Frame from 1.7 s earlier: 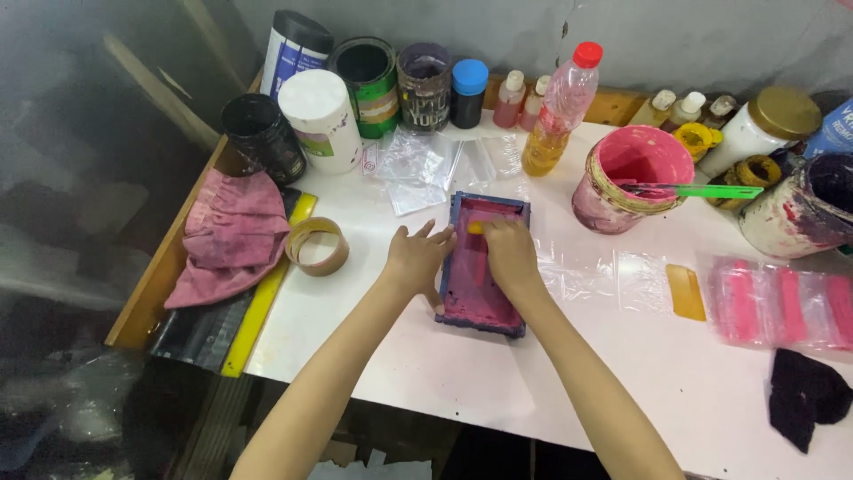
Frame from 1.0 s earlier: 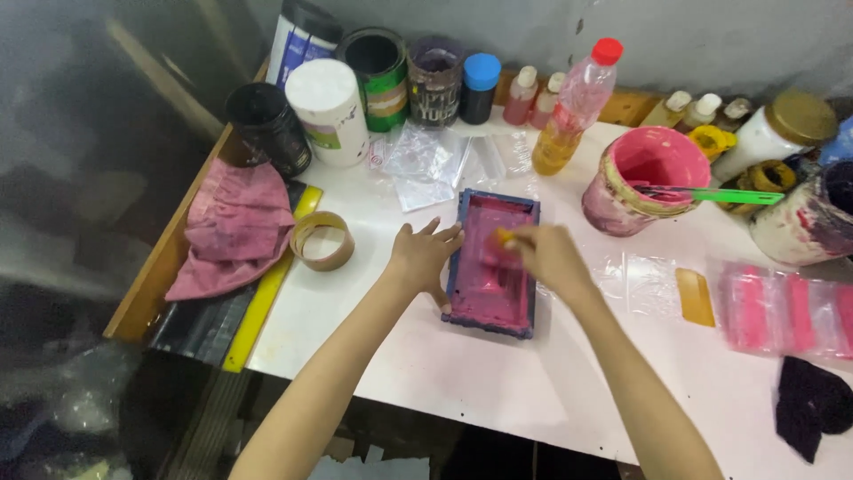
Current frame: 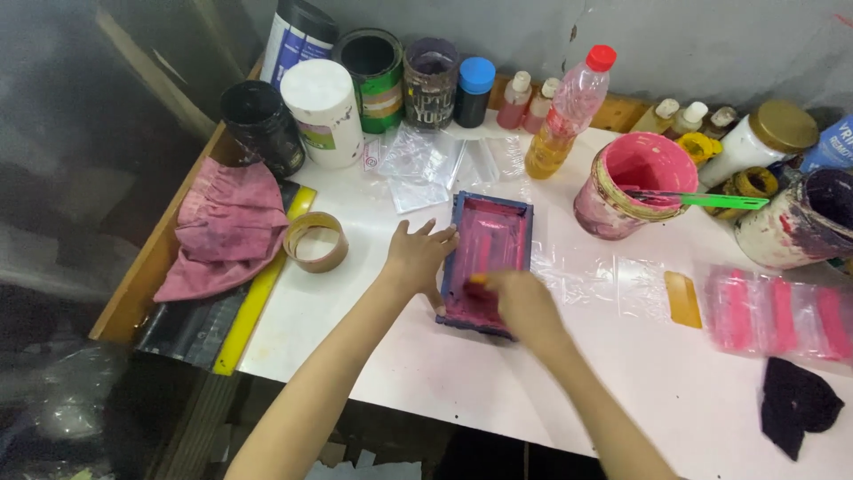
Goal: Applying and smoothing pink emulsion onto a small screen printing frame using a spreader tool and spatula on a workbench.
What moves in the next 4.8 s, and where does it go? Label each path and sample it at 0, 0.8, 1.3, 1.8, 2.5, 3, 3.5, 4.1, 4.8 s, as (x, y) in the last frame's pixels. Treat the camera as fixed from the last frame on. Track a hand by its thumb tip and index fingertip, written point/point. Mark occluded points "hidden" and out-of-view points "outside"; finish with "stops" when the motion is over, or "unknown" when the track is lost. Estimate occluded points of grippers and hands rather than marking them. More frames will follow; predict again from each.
small yellow squeegee: (481, 280) (475, 280) (488, 225) (488, 227) (486, 219) (479, 258) (475, 286) (473, 305) (493, 215)
right hand: (495, 287)/(481, 287) (492, 288)/(474, 279) (495, 230)/(486, 224) (502, 228)/(487, 230) (496, 221)/(485, 222) (496, 266)/(476, 257) (494, 294)/(476, 281) (500, 322)/(473, 306) (495, 223)/(492, 218)

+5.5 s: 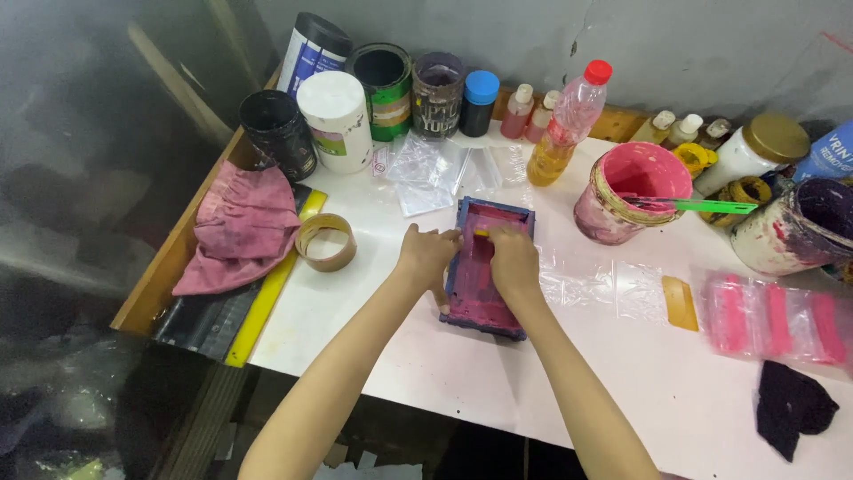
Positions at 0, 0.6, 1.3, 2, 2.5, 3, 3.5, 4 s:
small yellow squeegee: (484, 233) (476, 276) (473, 301) (472, 314) (484, 317) (489, 319) (489, 314) (501, 224)
left hand: (436, 302)/(462, 246) (434, 302)/(462, 245) (435, 306)/(460, 248) (444, 318)/(459, 243) (451, 262)/(460, 241) (475, 344)/(486, 315) (466, 316)/(473, 317) (478, 224)/(492, 218)
right hand: (497, 240)/(486, 236) (492, 287)/(477, 278) (491, 310)/(473, 302) (480, 329)/(470, 314) (577, 276)/(570, 264) (541, 303)/(537, 291) (528, 309)/(527, 283) (522, 321)/(524, 270)

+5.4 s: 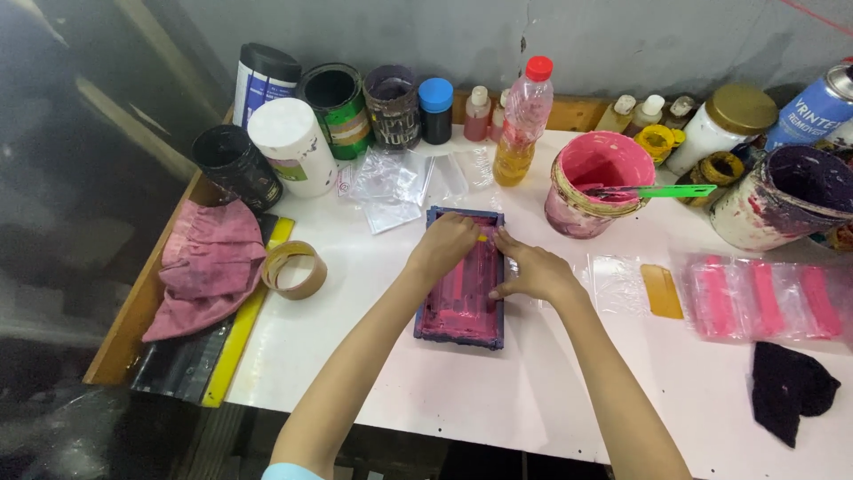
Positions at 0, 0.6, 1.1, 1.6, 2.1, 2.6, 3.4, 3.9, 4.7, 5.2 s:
small yellow squeegee: (478, 237) (481, 293) (477, 325) (473, 236) (472, 271) (463, 316) (465, 272) (463, 316) (470, 284) (469, 325)
left hand: (459, 237)/(468, 238) (463, 294)/(468, 297) (454, 324)/(462, 328) (447, 239)/(460, 238) (452, 274)/(460, 275) (443, 324)/(453, 324) (441, 284)/(453, 275) (439, 319)/(448, 321) (455, 284)/(460, 283) (449, 329)/(455, 330)

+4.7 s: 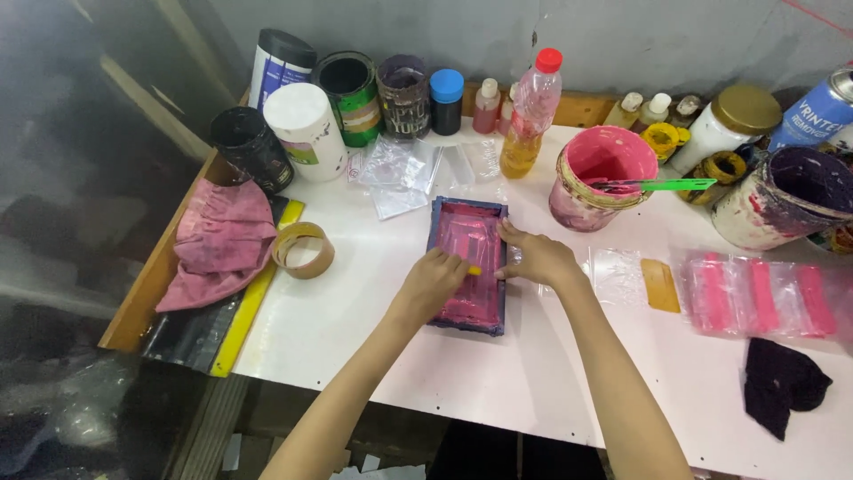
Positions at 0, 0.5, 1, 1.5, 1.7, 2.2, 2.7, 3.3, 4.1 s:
small yellow squeegee: (472, 271) (469, 309) (464, 319) (454, 316) stops
left hand: (456, 270)/(462, 270) (450, 312)/(455, 313) (443, 325)/(453, 324) (440, 264)/(422, 258) (433, 259)/(422, 257) stops
right hand: (496, 278)/(496, 230) (498, 279)/(497, 230) (497, 280)/(497, 231) (525, 269)/(520, 251) (521, 275)/(513, 258) (518, 276)/(511, 262) (522, 277)/(513, 264) stops

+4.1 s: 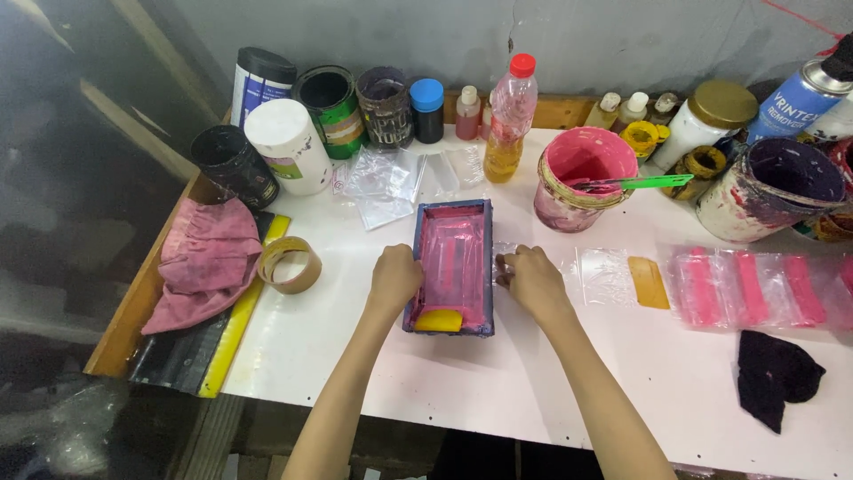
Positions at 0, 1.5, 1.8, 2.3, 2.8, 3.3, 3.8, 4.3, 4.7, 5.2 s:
blue screen printing frame with pink mesh: (452, 267) (382, 256) (409, 257) (501, 269) stops
left hand: (416, 266)/(407, 265) (347, 260)/(339, 261) (369, 258)/(361, 260) (465, 263)/(455, 262) (462, 260)/(460, 267) (463, 262)/(462, 267) (436, 244)/(437, 260) (461, 300)/(454, 296) stops
right hand: (512, 284)/(502, 272) (511, 271)/(508, 252) (499, 284)/(491, 263) (555, 302)/(546, 288) (550, 301)/(545, 288) (547, 304)/(547, 290) (547, 300)/(544, 291) (542, 301)/(540, 292) stops

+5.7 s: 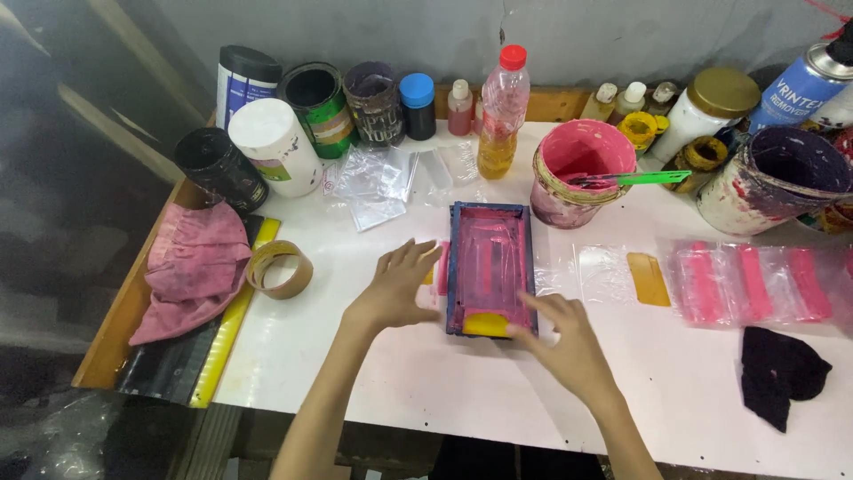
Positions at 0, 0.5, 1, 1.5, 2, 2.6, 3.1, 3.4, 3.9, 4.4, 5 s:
small yellow squeegee: (488, 324) (484, 324) (484, 324) (487, 323) (487, 323) (487, 323) (487, 323) (482, 322) (491, 269) (487, 229) (486, 271)
left hand: (438, 320)/(444, 247) (453, 336)/(466, 239) (462, 338)/(472, 237) (456, 351)/(472, 247) (460, 348)/(469, 236) (429, 290)/(433, 243) (464, 316)/(456, 239) (456, 327)/(464, 243) (462, 326)/(463, 243) (462, 325)/(462, 244) (457, 321)/(463, 242)
right hand: (509, 331)/(516, 293) (490, 342)/(488, 326) (493, 340)/(491, 330) (519, 316)/(539, 282) (519, 307)/(543, 285) (528, 308)/(544, 284) (499, 328)/(511, 286) (493, 340)/(482, 323) (498, 274)/(492, 273) (495, 232)/(489, 234) (499, 274)/(484, 269)

